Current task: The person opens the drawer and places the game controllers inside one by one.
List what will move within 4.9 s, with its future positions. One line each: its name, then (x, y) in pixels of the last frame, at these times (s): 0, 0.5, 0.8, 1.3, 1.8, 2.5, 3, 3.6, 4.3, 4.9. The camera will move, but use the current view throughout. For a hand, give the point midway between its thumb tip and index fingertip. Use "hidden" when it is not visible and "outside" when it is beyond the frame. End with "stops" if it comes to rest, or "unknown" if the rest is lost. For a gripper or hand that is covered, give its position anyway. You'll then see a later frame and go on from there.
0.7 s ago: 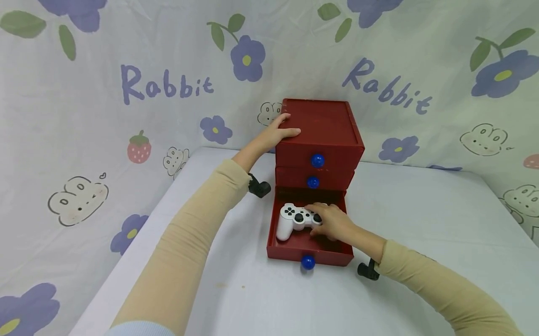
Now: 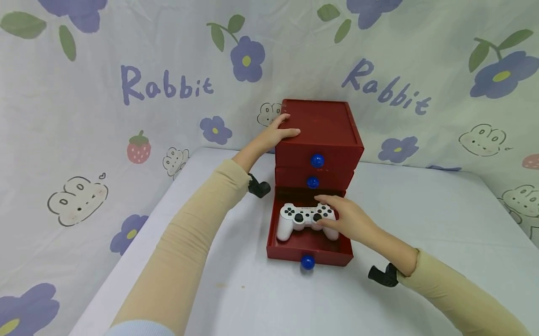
white game controller: (307, 218) (307, 218) (307, 218) (307, 218) (308, 215) (308, 202) (308, 197) (308, 193) hidden hidden
red drawer with blue knob: (309, 241) (309, 241) (309, 241) (309, 241) (309, 237) (308, 223) (308, 213) (309, 203) (309, 197) (309, 194)
right hand: (309, 212) (311, 241) (303, 268) (294, 272) (293, 264) (293, 246) (293, 234) (294, 218) (294, 208) (293, 202)

